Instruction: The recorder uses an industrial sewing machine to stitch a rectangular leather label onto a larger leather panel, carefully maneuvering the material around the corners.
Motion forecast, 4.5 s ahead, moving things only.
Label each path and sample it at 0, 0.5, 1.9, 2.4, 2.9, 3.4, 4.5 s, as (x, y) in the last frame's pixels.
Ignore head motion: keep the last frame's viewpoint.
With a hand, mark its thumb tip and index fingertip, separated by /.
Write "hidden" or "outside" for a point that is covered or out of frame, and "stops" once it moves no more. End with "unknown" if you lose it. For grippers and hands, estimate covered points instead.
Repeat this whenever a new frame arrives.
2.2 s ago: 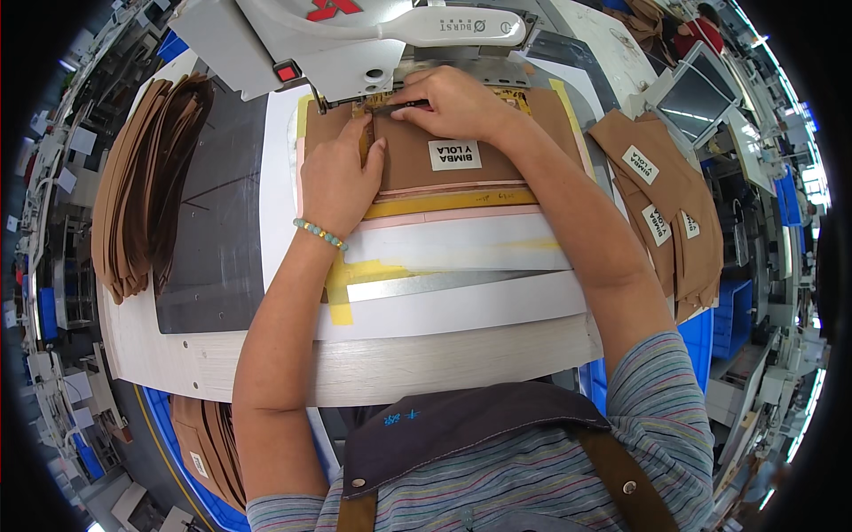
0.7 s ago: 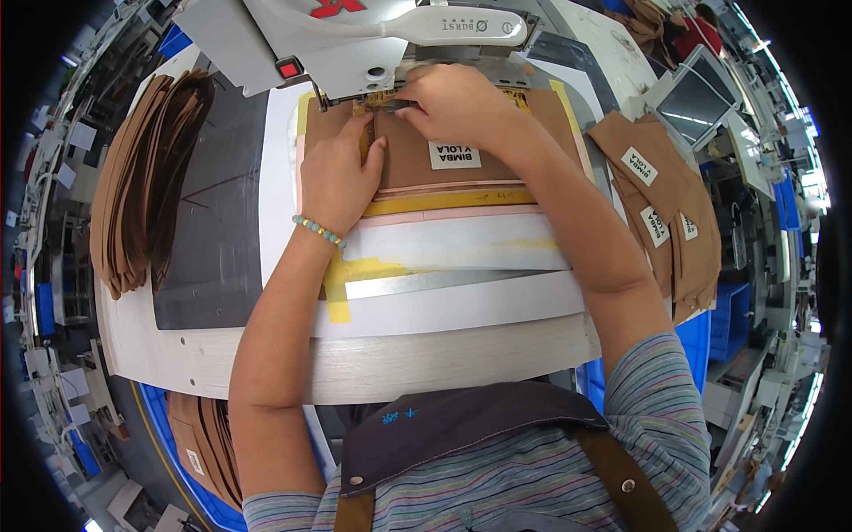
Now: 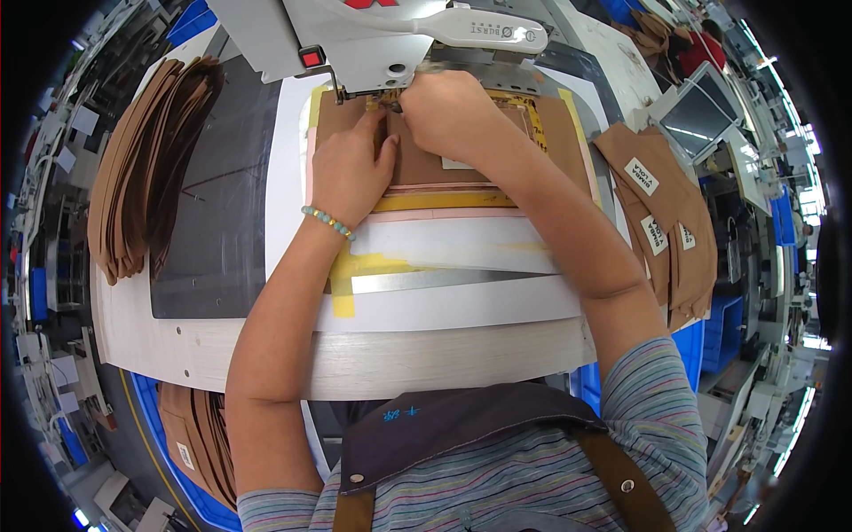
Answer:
red and black thread snips: (397, 106) (423, 100) (624, 178) (616, 199) stops
left hand: (394, 137)/(386, 114) (395, 136)/(385, 114) (392, 137)/(390, 109) (390, 138)/(386, 111) (365, 143)/(353, 143) (346, 131)/(350, 140) (445, 158)/(459, 145)
right hand: (421, 120)/(422, 115) (416, 108)/(411, 101) (613, 184)/(614, 172) (624, 212)/(620, 196) (466, 137)/(456, 136) (392, 101)/(395, 106) (488, 155)/(480, 161)

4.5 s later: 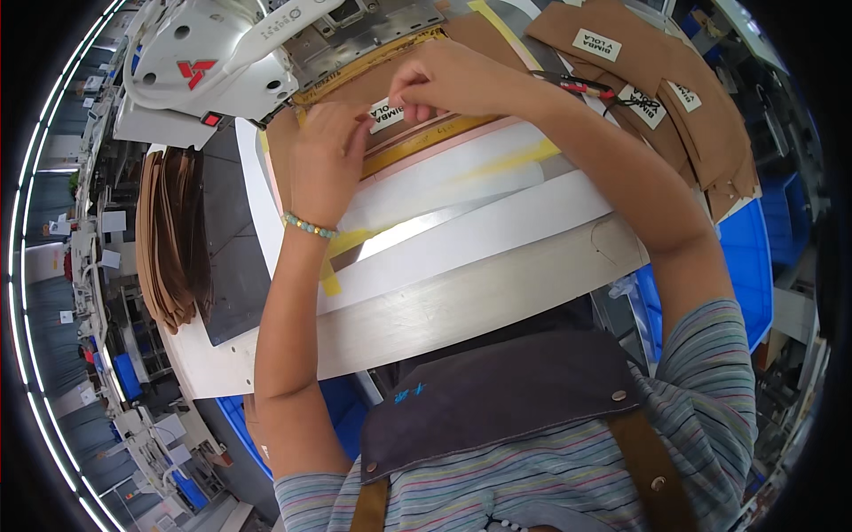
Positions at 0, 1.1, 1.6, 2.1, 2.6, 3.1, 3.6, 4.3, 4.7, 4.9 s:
left hand: (365, 124)/(368, 107) (299, 153)/(313, 151) (254, 300)/(248, 282) (281, 232)/(270, 258) (318, 171)/(317, 166) (311, 130)/(307, 124) (311, 126)/(305, 121) (287, 114)/(286, 107) stops
right hand: (400, 101)/(403, 109) (365, 94)/(366, 94) (375, 79)/(378, 83) (376, 77)/(378, 82) (375, 79)/(379, 83) (337, 111)/(326, 106) (322, 106)/(320, 104) (319, 100)/(317, 103) stops

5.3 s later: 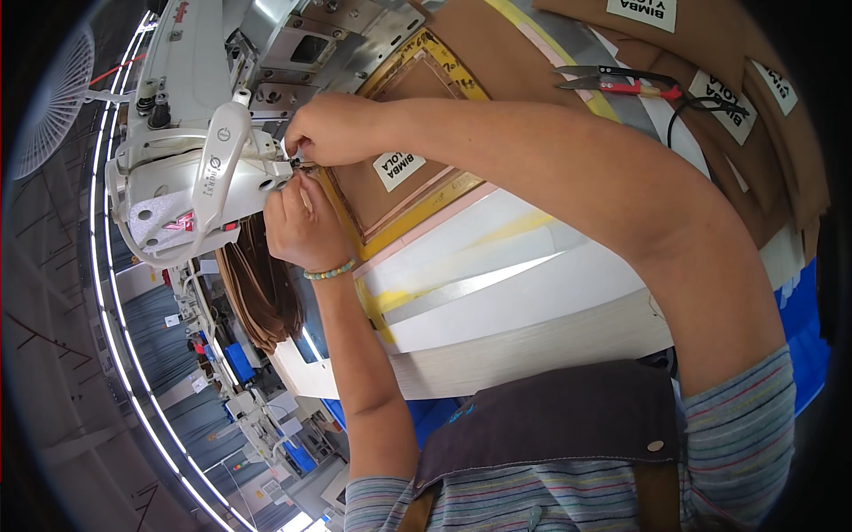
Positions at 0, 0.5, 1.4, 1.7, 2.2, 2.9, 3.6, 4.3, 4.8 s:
left hand: (303, 176)/(299, 180) (304, 176)/(301, 176) (300, 173)/(296, 168) (303, 186)/(292, 178) (310, 198)/(296, 184) (317, 196)/(315, 177) (335, 185)/(335, 167) (285, 187)/(280, 156) (296, 183)/(295, 177)
right hand: (308, 150)/(296, 155) (312, 163)/(300, 166) (307, 164)/(300, 167) (301, 176)/(298, 175) (313, 172)/(308, 169) (341, 143)/(340, 143) (375, 146)/(382, 146) (310, 161)/(305, 167) (308, 174)/(308, 184)

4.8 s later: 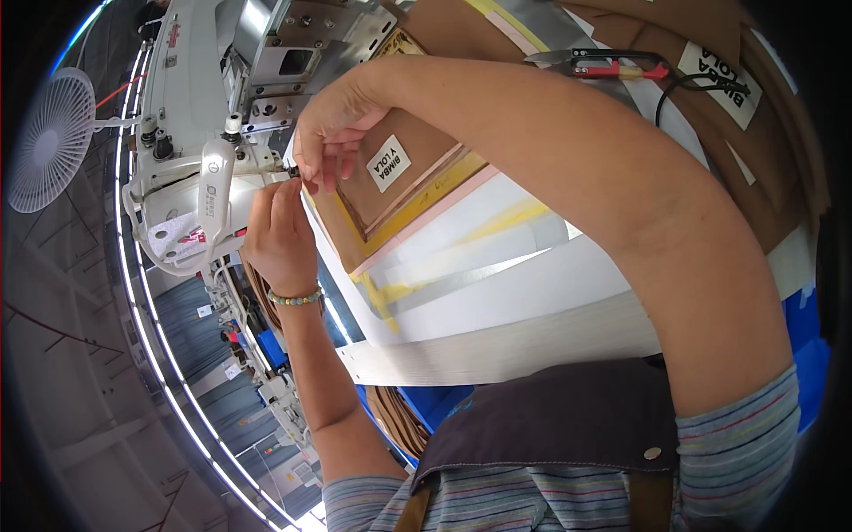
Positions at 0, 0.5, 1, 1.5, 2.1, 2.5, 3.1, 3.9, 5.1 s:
left hand: (298, 186)/(295, 181) (271, 177)/(269, 170) (272, 177)/(262, 170) (331, 190)/(311, 178) (322, 180)/(327, 172) (308, 191)/(314, 180) (300, 199)/(304, 192) (319, 200)/(324, 193) (324, 196)/(329, 192)
right hand: (307, 178)/(309, 187) (292, 152)/(295, 159) (286, 157)/(289, 161) (298, 166)/(302, 170) (302, 170)/(304, 172) (289, 174)/(294, 180) (294, 168)/(295, 176) (294, 180)/(298, 182) (296, 164)/(301, 167)

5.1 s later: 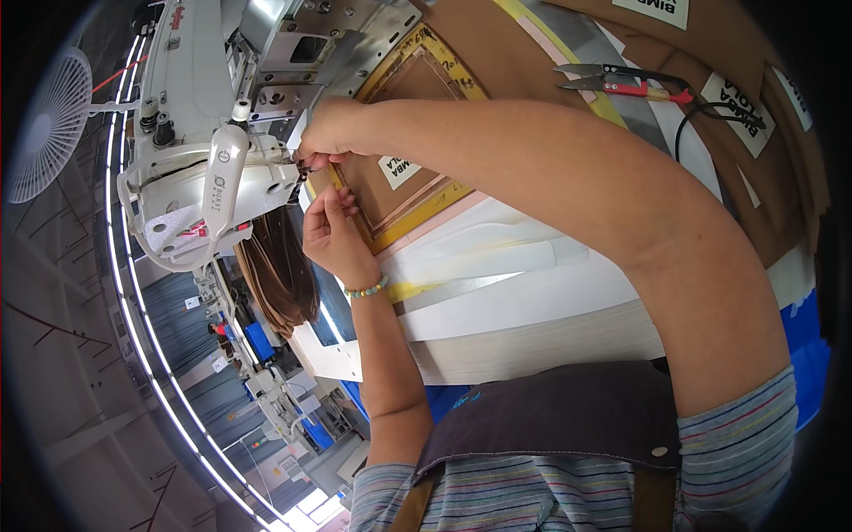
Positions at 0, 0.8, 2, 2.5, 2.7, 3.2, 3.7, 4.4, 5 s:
left hand: (328, 192)/(334, 188) (326, 193)/(333, 189) (329, 191)/(335, 188) (328, 190)/(335, 187) (327, 192)/(333, 189) (325, 190)/(330, 187) (330, 202)/(336, 200) (357, 215)/(363, 213) (357, 211)/(362, 209)
right hand: (299, 157)/(304, 161) (288, 131)/(292, 137) (298, 147)/(310, 150) (307, 160)/(315, 158) (299, 173)/(307, 176) (296, 144)/(295, 151) (313, 151)/(317, 147) (286, 176)/(284, 174) (315, 154)/(308, 153)

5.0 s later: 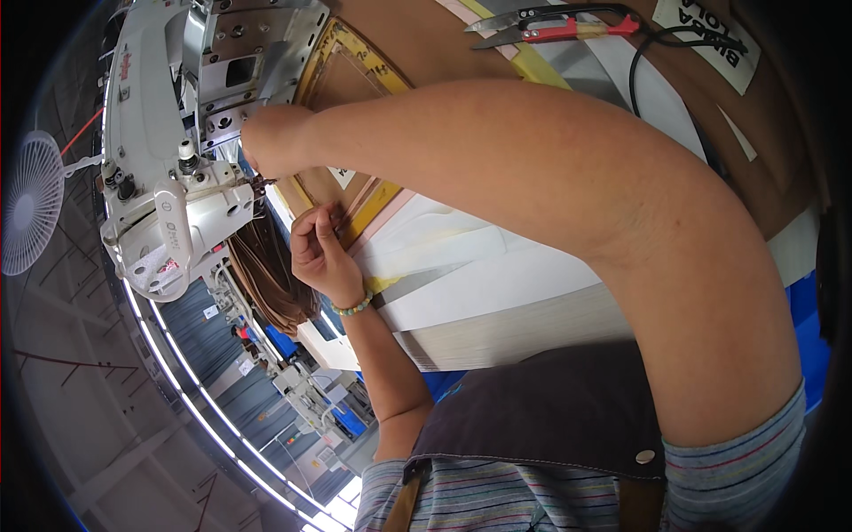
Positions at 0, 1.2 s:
right hand: (274, 166)/(269, 165) (255, 158)/(265, 160)

